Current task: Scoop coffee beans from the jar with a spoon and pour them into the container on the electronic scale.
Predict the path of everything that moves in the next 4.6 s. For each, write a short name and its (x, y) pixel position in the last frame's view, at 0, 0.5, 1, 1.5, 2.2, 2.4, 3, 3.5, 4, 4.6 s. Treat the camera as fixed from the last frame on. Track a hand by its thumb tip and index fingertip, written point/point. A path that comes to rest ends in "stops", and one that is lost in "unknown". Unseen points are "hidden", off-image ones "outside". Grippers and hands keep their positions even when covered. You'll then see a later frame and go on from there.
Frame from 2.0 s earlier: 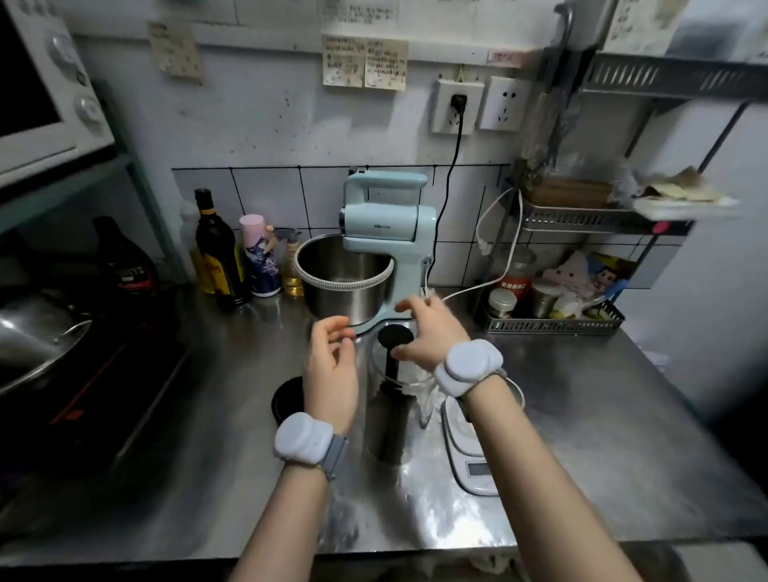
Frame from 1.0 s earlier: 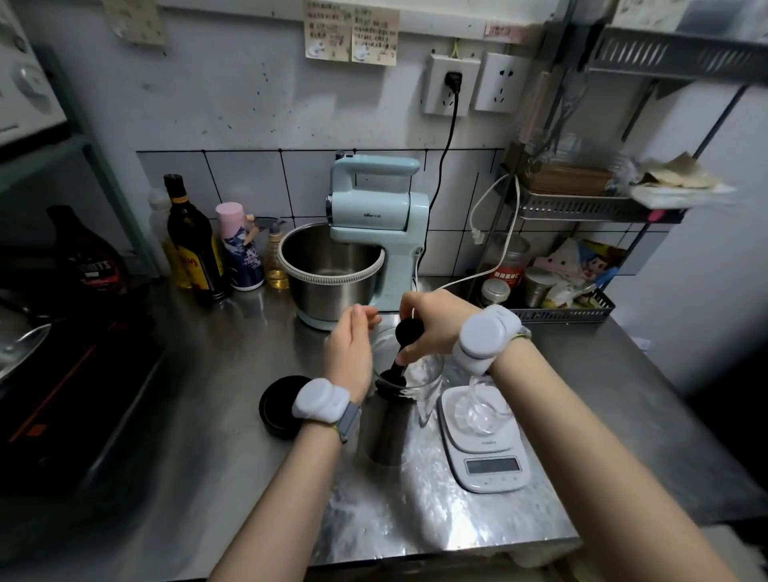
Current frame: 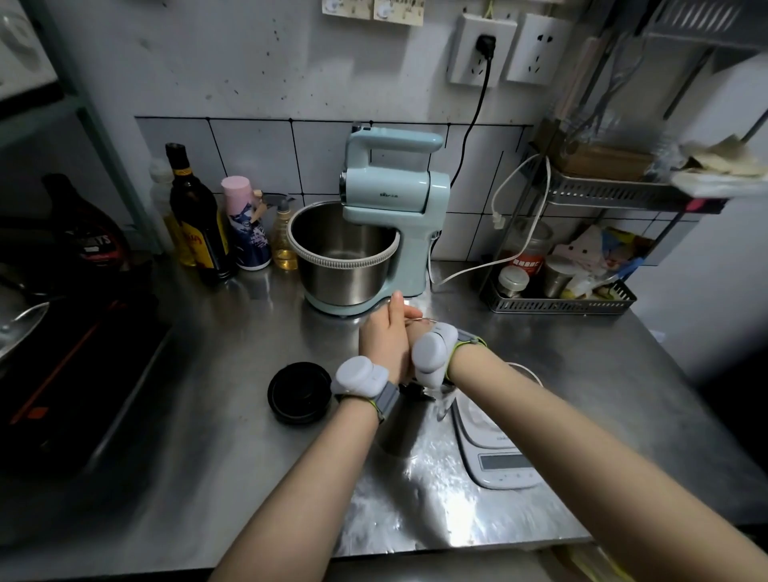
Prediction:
black measuring spoon: (414, 350) (419, 351) (424, 352) (472, 349) (516, 336) (524, 334) (586, 358) (593, 391) (579, 388) (602, 363)
left hand: (393, 290)/(420, 316) (394, 292)/(420, 317) (395, 295)/(420, 321) (403, 296)/(431, 319) (410, 294)/(430, 314) (413, 297)/(431, 313) (414, 293)/(437, 318) stops
right hand: (433, 346)/(418, 365) (417, 342)/(384, 350) (407, 309)/(436, 313) (475, 305)/(506, 315) (558, 322)/(562, 335) (569, 321)/(571, 335) (634, 344)/(631, 356) (608, 371)/(623, 387) (590, 408)/(582, 362) (595, 360)/(594, 321)

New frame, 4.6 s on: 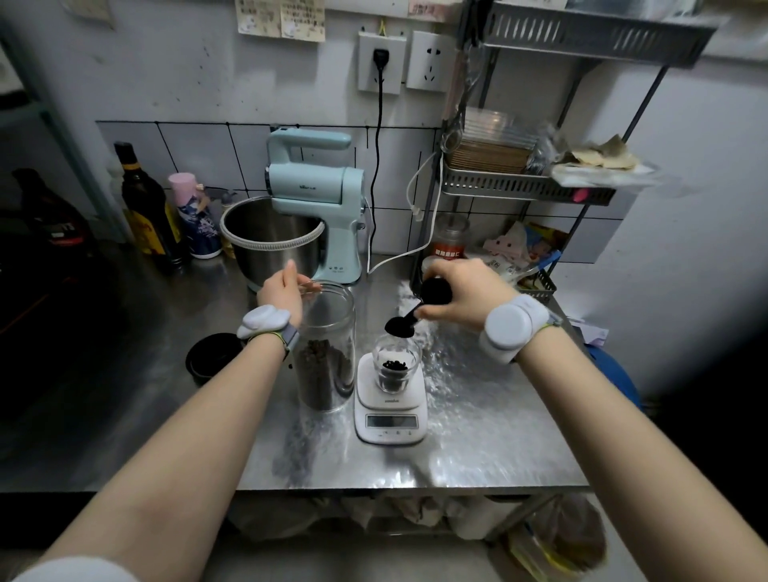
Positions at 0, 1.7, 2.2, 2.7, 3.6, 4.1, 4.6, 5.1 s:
black measuring spoon: (416, 311) hidden hidden (320, 304) (351, 296) (355, 300) (377, 300) (422, 312)

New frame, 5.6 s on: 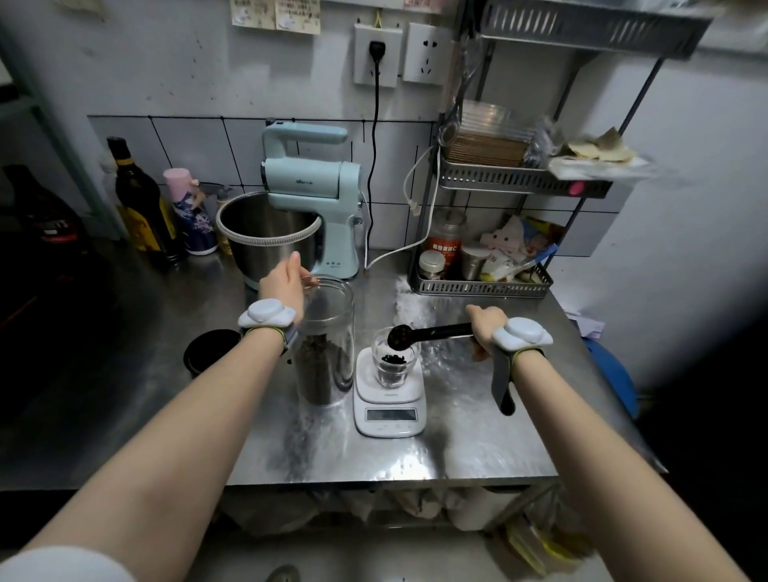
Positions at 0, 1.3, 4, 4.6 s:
black measuring spoon: (434, 332) (377, 245) (329, 318) (341, 303)
left hand: (292, 251)/(307, 276) (293, 250)/(313, 279) (288, 267)/(305, 279) (290, 265)/(305, 279)
right hand: (470, 311)/(475, 328) (371, 229)/(384, 203) (325, 305)/(322, 297) (363, 287)/(363, 281)

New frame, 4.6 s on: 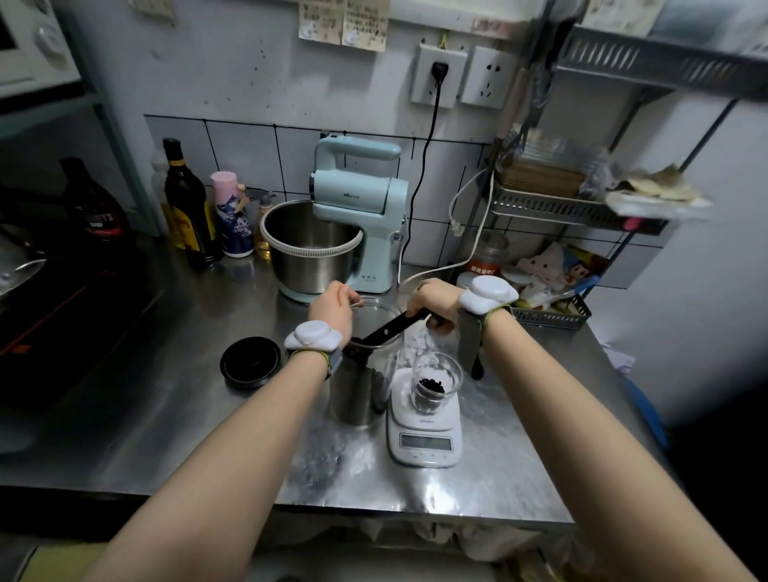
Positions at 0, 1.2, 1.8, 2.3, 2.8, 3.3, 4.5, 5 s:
black measuring spoon: (392, 328) (431, 322) (485, 362) (476, 377) (483, 385) (475, 380) (422, 278) (376, 324)
right hand: (415, 312)/(418, 308) (467, 328)/(475, 330) (525, 372)/(527, 375) (498, 389)/(508, 395) (510, 382)/(514, 387) (507, 385)/(488, 366) (429, 264)/(426, 232) (360, 290)/(393, 286)

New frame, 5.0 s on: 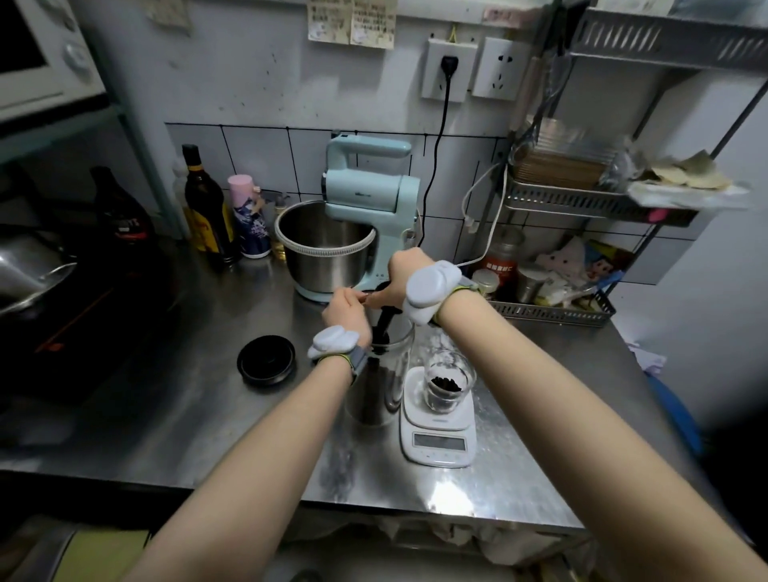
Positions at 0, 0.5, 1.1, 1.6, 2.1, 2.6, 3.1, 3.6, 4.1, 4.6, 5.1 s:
black measuring spoon: (384, 322) (373, 349) hidden hidden (367, 329) (372, 315) (395, 323) (415, 320) (439, 330) (479, 336) (497, 383)
left hand: (344, 293)/(362, 296) (351, 296)/(366, 301) (365, 309)/(384, 298) (366, 304)/(382, 303) (362, 302)/(382, 300) (361, 300)/(381, 302) (362, 301)/(383, 301) (351, 277)/(375, 287) (360, 279)/(385, 296) stops
right hand: (368, 288)/(399, 283) (375, 300)/(378, 313) (360, 324)/(369, 312) unknown

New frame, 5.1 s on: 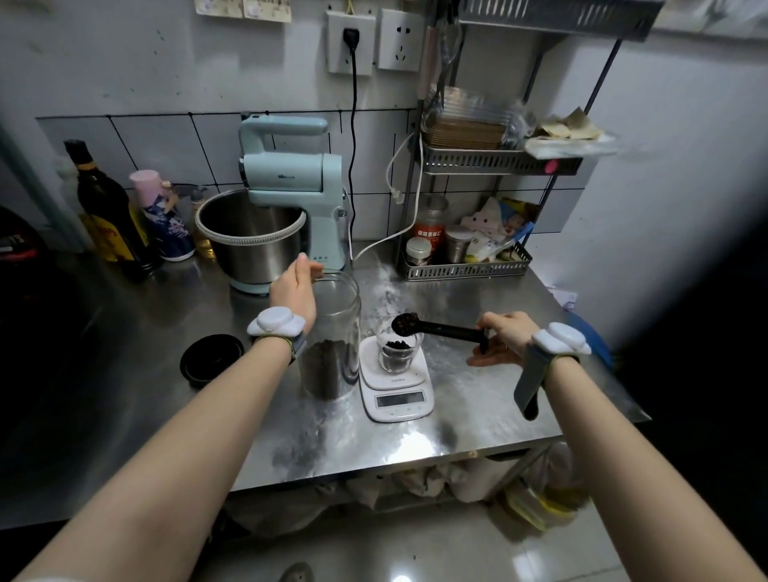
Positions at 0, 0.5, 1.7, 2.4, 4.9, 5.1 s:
black measuring spoon: (442, 330) (434, 339) (425, 296) (345, 261) (327, 297) (330, 294)
right hand: (479, 329)/(479, 340) (460, 335)/(462, 336) (430, 301)/(419, 268) (343, 252)/(346, 218) (322, 283)/(330, 284) (329, 270)/(339, 277)

